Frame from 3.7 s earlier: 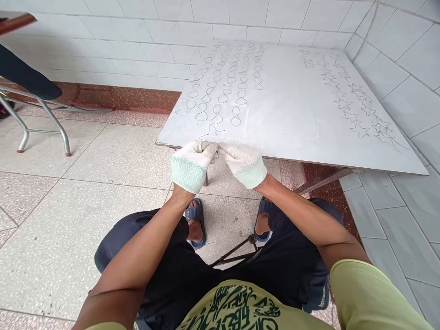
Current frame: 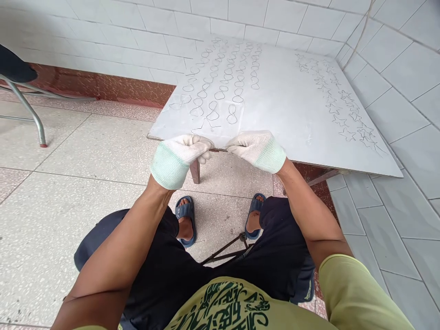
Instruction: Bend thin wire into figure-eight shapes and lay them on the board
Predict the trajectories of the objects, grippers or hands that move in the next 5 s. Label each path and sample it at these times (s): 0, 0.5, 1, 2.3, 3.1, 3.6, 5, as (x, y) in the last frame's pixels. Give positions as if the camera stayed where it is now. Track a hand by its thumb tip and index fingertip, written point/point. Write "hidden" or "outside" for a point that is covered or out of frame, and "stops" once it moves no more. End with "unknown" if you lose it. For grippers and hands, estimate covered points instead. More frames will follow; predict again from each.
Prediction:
thin wire bent into a star: (210, 131) (212, 135) (212, 137) (212, 139) (210, 139) stops
left hand: (211, 146)/(207, 153) (214, 150)/(208, 156) (211, 153)/(209, 156) (212, 157)/(210, 160) (218, 154)/(211, 158) (215, 153)/(209, 157) (217, 158)/(210, 158)

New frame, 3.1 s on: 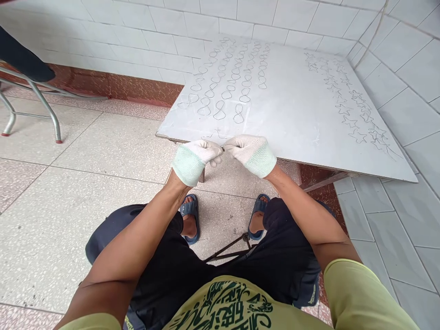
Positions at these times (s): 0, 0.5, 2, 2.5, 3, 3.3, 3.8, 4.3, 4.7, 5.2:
left hand: (224, 152)/(218, 157) (222, 152)/(216, 156) (224, 157)/(217, 157) (220, 165)/(217, 163) (223, 162)/(217, 163) (223, 149)/(218, 152) unknown
right hand: (223, 145)/(223, 156) (221, 146)/(221, 156) (219, 150)/(221, 156) (233, 143)/(231, 147) (224, 145)/(226, 155) (228, 125)/(228, 140) (216, 144)/(214, 152) (220, 145)/(220, 152) (219, 143)/(220, 152) (218, 146)/(218, 156)

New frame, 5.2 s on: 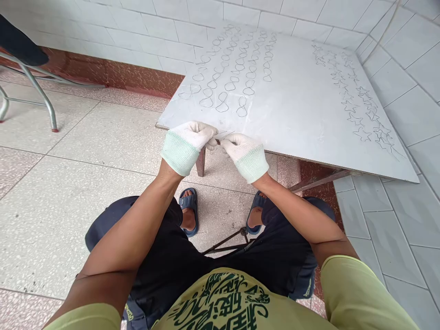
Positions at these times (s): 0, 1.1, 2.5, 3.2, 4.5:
thin wire bent into a star: (220, 134) (221, 143) (222, 146) (225, 142) (225, 139)
left hand: (214, 130)/(213, 140) (232, 149)/(216, 157) (230, 148)/(220, 154) (222, 150)/(224, 145) (222, 130)/(220, 138)
right hand: (220, 140)/(220, 150) (209, 150)/(217, 156) (214, 153)/(223, 157) (221, 145)/(228, 155) (219, 149)/(232, 158)

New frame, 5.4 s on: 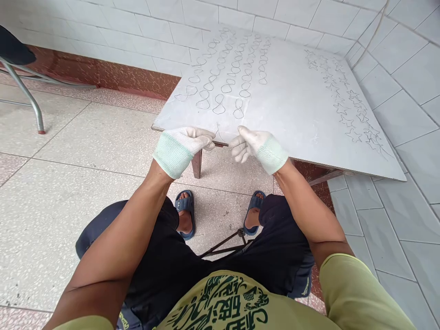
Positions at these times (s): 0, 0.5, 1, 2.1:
thin wire bent into a star: (219, 134) (221, 142) (216, 147) (247, 132)
left hand: (212, 139)/(211, 143) (213, 140)/(211, 147) (207, 141)/(206, 138) (204, 122)/(204, 136)
right hand: (226, 124)/(230, 144) (225, 149)/(228, 155) (220, 149)/(221, 159) (251, 124)/(254, 131)

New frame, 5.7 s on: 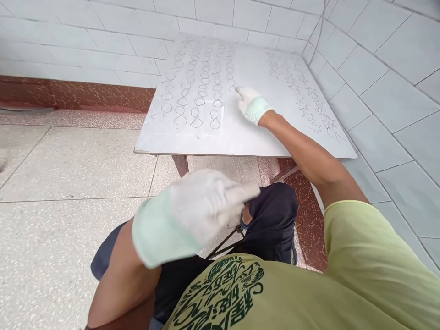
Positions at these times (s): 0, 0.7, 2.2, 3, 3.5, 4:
long thin wire: hidden (250, 130) (211, 118) (190, 126) (216, 142) (214, 145)
left hand: (234, 201)/(247, 195) (206, 159)/(209, 153) (202, 123)/(204, 125) (136, 113)/(144, 115) (214, 146)/(218, 148) (215, 148)/(215, 154)
right hand: (234, 98)/(234, 91) (239, 156)/(245, 138) (214, 111)/(214, 118) (224, 126)/(231, 131) (219, 147)/(223, 151) (211, 144)/(220, 149)

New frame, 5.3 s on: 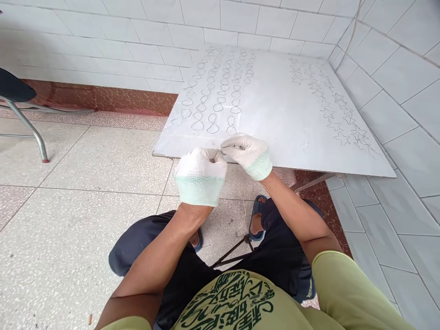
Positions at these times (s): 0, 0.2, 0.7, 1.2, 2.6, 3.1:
long thin wire: (220, 151) (222, 153) (230, 160) (234, 167) (224, 201) (223, 200)
left hand: (214, 155)/(220, 170) (217, 154)/(220, 171) (219, 163)/(221, 180) (219, 169)/(223, 184) (219, 159)/(224, 165) (220, 160)/(221, 168)
right hand: (219, 148)/(217, 150) (221, 148)/(221, 152) (229, 154)/(230, 160) (232, 163)/(238, 169) (227, 152)/(228, 158) (228, 154)/(230, 162)

